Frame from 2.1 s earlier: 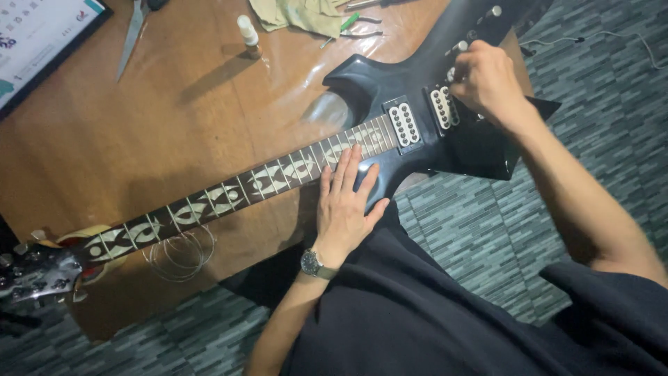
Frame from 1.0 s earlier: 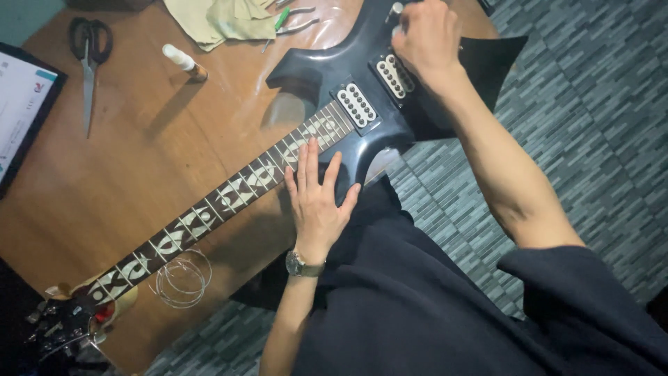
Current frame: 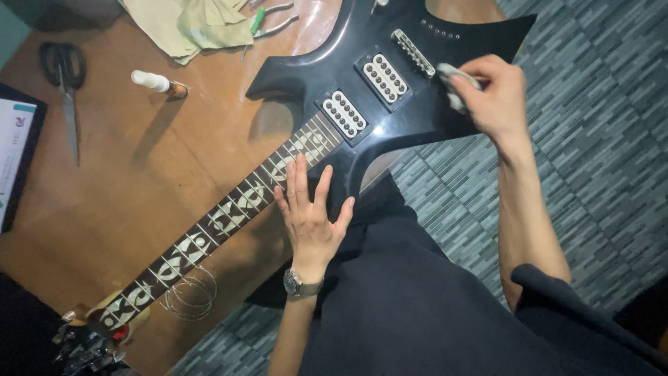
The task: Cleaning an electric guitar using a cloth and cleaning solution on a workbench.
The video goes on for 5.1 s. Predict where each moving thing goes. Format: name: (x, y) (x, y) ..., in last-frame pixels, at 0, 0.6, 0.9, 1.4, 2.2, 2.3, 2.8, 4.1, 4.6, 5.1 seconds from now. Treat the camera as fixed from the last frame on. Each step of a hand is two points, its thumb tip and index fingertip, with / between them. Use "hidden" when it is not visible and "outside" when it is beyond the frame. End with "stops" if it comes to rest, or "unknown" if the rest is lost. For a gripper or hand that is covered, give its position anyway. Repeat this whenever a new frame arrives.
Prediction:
pale blue-grey cleaning cloth: (456, 84) (436, 80) (471, 57) (434, 29) (474, 41) (450, 38) (457, 40) (527, 21) (493, 85) (397, 135)
left hand: (350, 198)/(331, 169) (352, 197)/(332, 170) (354, 197)/(333, 169) (355, 197)/(335, 169) (356, 196)/(335, 169) (356, 197)/(335, 169) (353, 197)/(334, 170) (355, 196)/(334, 168) (348, 201)/(334, 176) (263, 253)/(255, 250)
right hand: (454, 75)/(454, 71) (419, 69)/(427, 68) (467, 56)/(484, 42) (464, 52)/(433, 15) (462, 51)/(463, 43) (443, 45)/(447, 38) (454, 57)/(447, 55) (533, 10)/(538, 31) (483, 104)/(495, 84) (386, 182)/(393, 139)

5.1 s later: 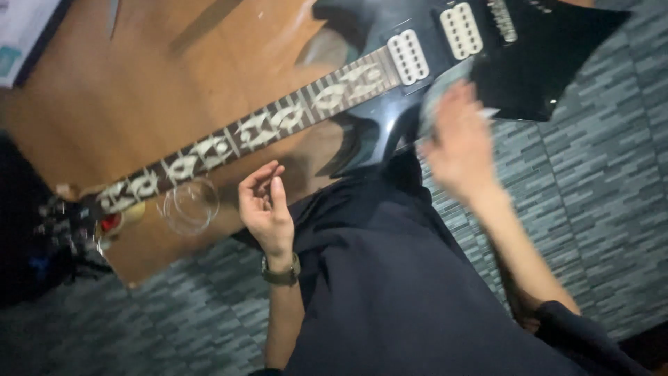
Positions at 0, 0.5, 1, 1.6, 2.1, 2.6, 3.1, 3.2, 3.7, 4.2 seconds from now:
pale blue-grey cleaning cloth: (447, 96) (386, 134) (369, 137) (372, 133) (426, 78) (466, 68) (397, 91) (368, 104) (513, 84) (462, 88)
left hand: (278, 179)/(272, 173) (258, 193)/(269, 184) (256, 191)/(262, 184) (301, 179)/(304, 169) (332, 184)/(337, 177) (334, 184)/(341, 176) (338, 200)/(333, 182) (340, 203)/(331, 181) (343, 207)/(332, 186) (342, 208)/(336, 190)
right hand: (420, 144)/(440, 101) (372, 186)/(381, 130) (374, 181)/(378, 135) (358, 175)/(397, 129) (377, 141)/(419, 91) (399, 143)/(442, 78) (358, 165)/(381, 103) (346, 180)/(360, 121) (454, 126)/(515, 92) (418, 140)/(457, 96)

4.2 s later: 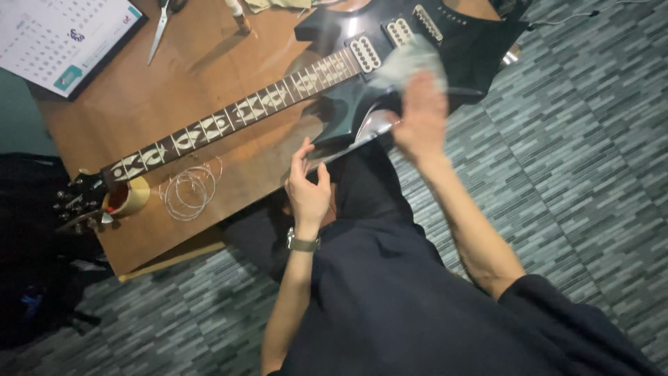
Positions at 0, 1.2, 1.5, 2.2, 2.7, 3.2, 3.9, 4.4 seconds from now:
pale blue-grey cleaning cloth: (411, 67) (379, 94) (390, 85) (487, 71) (489, 70) (473, 79) (375, 93) (316, 143)
left hand: (321, 165)/(314, 146) (317, 166)/(310, 147) (317, 164)/(311, 144) (325, 163)/(314, 145) (326, 161)/(315, 142) (323, 165)/(317, 144) (322, 175)/(315, 148) (313, 178)/(294, 145)
right hand: (384, 113)/(411, 77) (366, 95)/(390, 66) (383, 95)/(394, 63) (475, 44)/(511, 36) (474, 48)/(498, 40) (481, 78)/(488, 89) (373, 82)/(360, 98) (308, 132)/(298, 145)

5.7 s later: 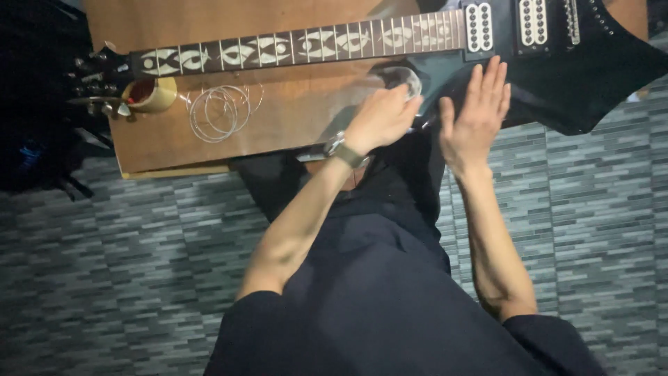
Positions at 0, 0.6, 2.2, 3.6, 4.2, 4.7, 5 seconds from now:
pale blue-grey cleaning cloth: (405, 84) (387, 105) hidden hidden hidden hidden (415, 25)
left hand: (416, 95)/(403, 108) (407, 117)/(378, 115) outside unknown

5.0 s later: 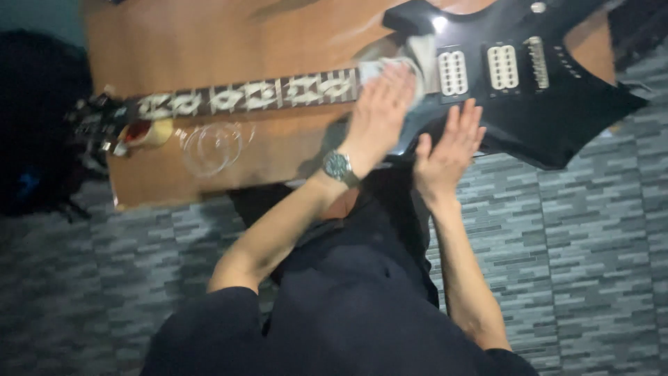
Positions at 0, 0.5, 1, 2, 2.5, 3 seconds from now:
pale blue-grey cleaning cloth: (397, 69) (422, 108) (417, 90) (418, 84) (456, 85) (451, 75)
left hand: (397, 108)/(413, 77) (369, 177)/(359, 146) (351, 193)/(343, 164) (363, 193)/(362, 175) stops
right hand: (426, 134)/(456, 107) (411, 135)/(429, 96) (397, 115)/(421, 77) (407, 105)/(417, 74) (416, 101)/(426, 69) (419, 97)/(423, 69)

